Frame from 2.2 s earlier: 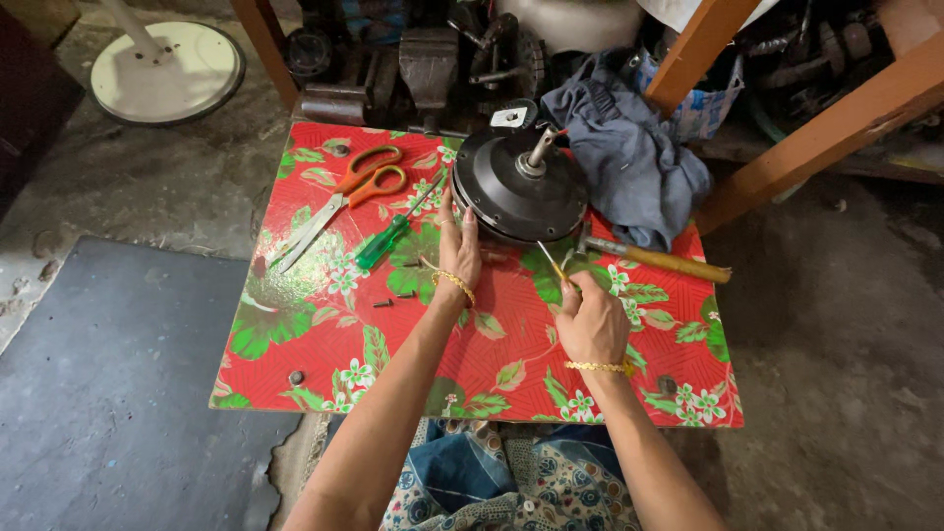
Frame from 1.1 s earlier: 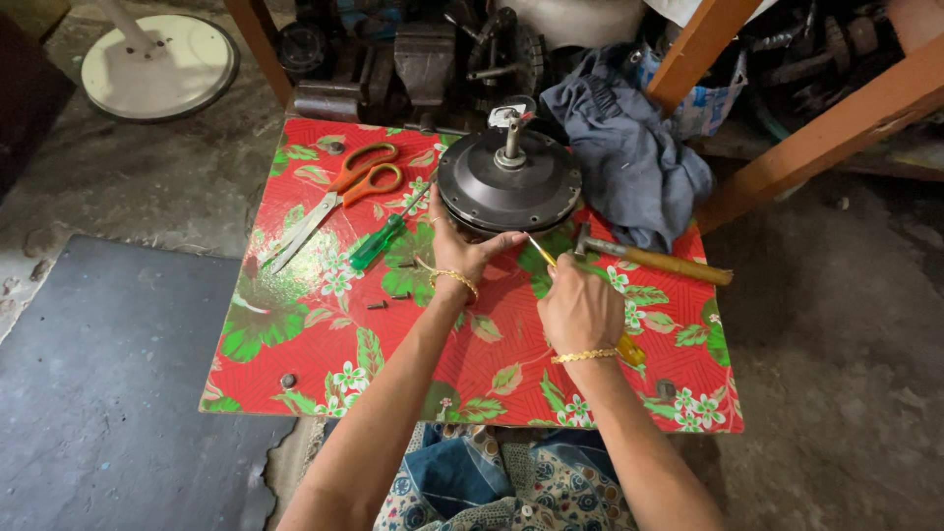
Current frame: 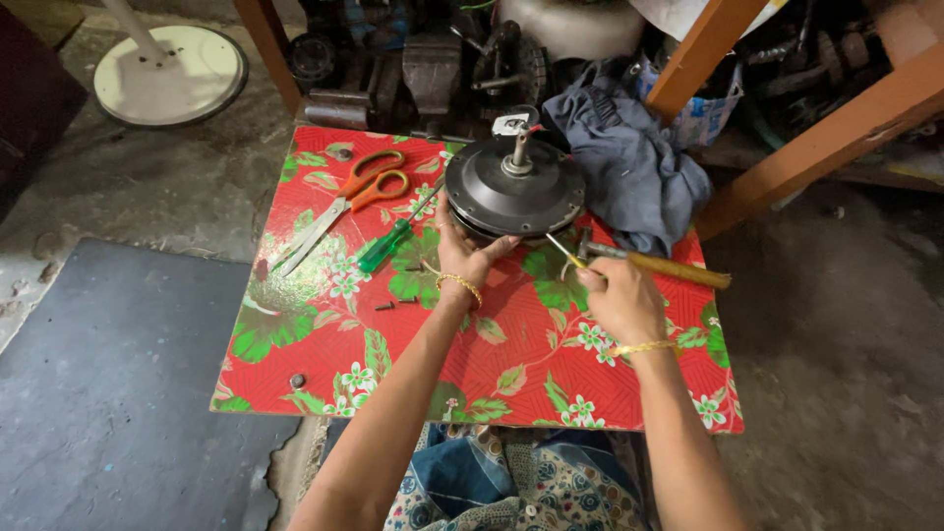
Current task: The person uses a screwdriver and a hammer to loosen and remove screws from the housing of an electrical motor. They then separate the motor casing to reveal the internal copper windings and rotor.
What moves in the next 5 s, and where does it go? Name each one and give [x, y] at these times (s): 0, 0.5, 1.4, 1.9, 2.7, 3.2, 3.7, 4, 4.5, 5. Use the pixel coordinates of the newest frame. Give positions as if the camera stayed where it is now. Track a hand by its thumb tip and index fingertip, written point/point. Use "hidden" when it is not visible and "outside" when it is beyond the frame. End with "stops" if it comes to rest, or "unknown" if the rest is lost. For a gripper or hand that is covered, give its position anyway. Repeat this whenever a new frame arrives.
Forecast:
yellow-handled screwdriver: [597, 279] [585, 284] [576, 277] [558, 281] [592, 287] [597, 283] [587, 320] stops
round black motor cover: [515, 183] [508, 178] [524, 180] [529, 184] [526, 184] [525, 189] [533, 191] [529, 188] [545, 171] [499, 132]
left hand: [514, 239]/[444, 189] [470, 241]/[458, 232] [488, 219]/[483, 202] [503, 228]/[484, 206] [499, 230]/[484, 202] [485, 230]/[463, 194] [452, 194]/[458, 180] [481, 207]/[460, 172] [483, 217]/[464, 168] [467, 204]/[440, 176]
right hand: [581, 273]/[586, 279] [571, 272]/[574, 273] [551, 254]/[562, 263] [538, 255]/[545, 264] [543, 254]/[552, 273] [585, 286]/[599, 289] [606, 171]/[611, 168] [571, 156]/[573, 158] [573, 113]/[598, 111] [539, 89]/[556, 92]

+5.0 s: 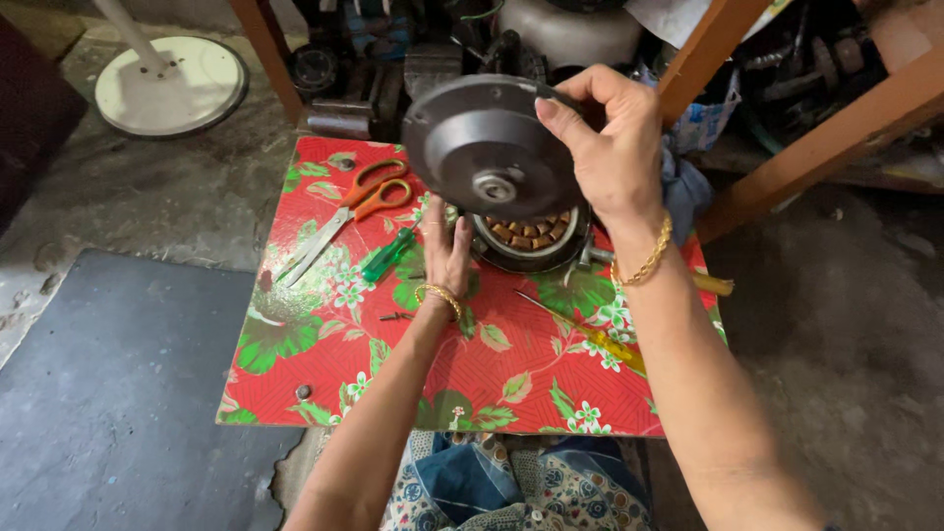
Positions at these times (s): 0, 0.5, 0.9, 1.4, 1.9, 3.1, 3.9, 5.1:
round black motor cover: [497, 150] [447, 135] [375, 173] [373, 179] [373, 173] [373, 173] [353, 172] [390, 177]
left hand: [465, 219]/[438, 192] [414, 180]/[378, 153] [359, 199]/[363, 190] [377, 254]/[389, 219] [451, 236]/[437, 219] [460, 176]/[453, 180] [417, 208]/[396, 173] [489, 260]/[469, 221]
right hand: [535, 109]/[552, 111] [618, 155]/[612, 167] [602, 227]/[602, 215] [600, 215]/[601, 208] [598, 212]/[598, 210] [594, 208]/[601, 206] [592, 209]/[599, 215] [592, 204]/[598, 217]

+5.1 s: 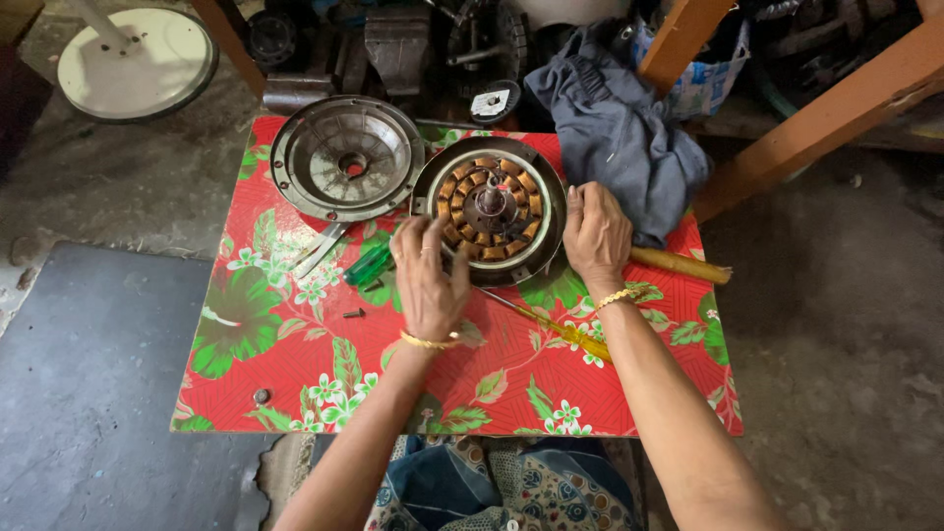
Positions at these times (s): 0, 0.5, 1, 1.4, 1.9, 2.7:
left hand: [458, 253]/[431, 211] [437, 226]/[412, 202] [435, 213]/[415, 188] [435, 210]/[413, 185] [423, 212]/[410, 183] [422, 215]/[410, 182]
right hand: [572, 187]/[581, 200] [577, 190]/[585, 199] [519, 222]/[551, 144] [518, 194]/[514, 164] [502, 158]/[522, 166] [558, 176]/[550, 161]

